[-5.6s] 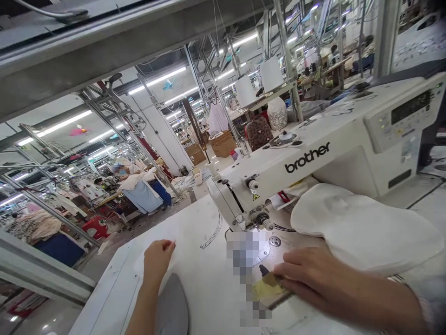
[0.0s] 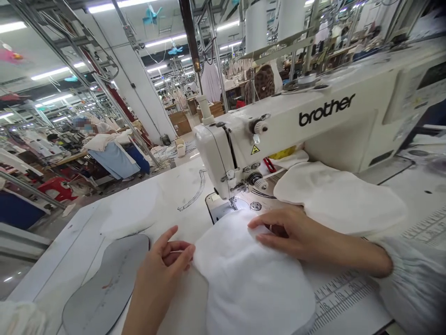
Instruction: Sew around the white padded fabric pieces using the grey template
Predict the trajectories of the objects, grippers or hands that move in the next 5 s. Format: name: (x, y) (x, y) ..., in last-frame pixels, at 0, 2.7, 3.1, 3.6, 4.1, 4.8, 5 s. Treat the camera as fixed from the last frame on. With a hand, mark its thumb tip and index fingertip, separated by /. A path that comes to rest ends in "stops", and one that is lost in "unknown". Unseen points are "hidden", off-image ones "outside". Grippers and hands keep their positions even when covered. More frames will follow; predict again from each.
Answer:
white padded fabric piece: (247, 274) hidden (237, 258) (255, 281) (242, 293) (239, 291) (239, 295)

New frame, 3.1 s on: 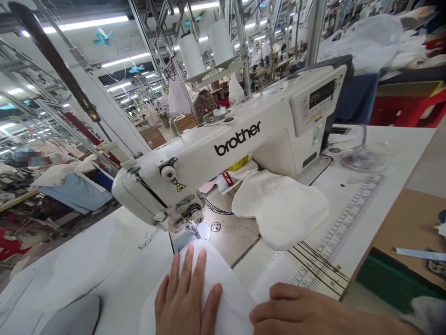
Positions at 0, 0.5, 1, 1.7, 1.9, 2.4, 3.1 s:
white padded fabric piece: (199, 296) (206, 329) outside outside outside outside outside
left hand: (207, 281)/(201, 252) (202, 296)/(194, 262) outside (149, 310)/(149, 318) (148, 311)/(147, 325) (138, 313)/(140, 308) outside/(128, 321)

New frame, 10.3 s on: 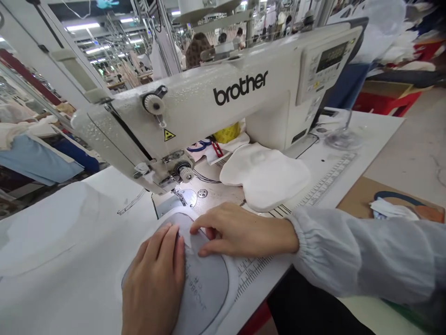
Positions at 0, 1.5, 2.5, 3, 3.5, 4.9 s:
grey template: (190, 277) (184, 275) hidden hidden (185, 267) (172, 255)
white padded fabric piece: (190, 277) (185, 281) hidden hidden (185, 263) (172, 251)
left hand: (183, 241)/(178, 226) (205, 274)/(193, 232) unknown
right hand: (197, 257)/(192, 237) (247, 310)/(237, 294) unknown

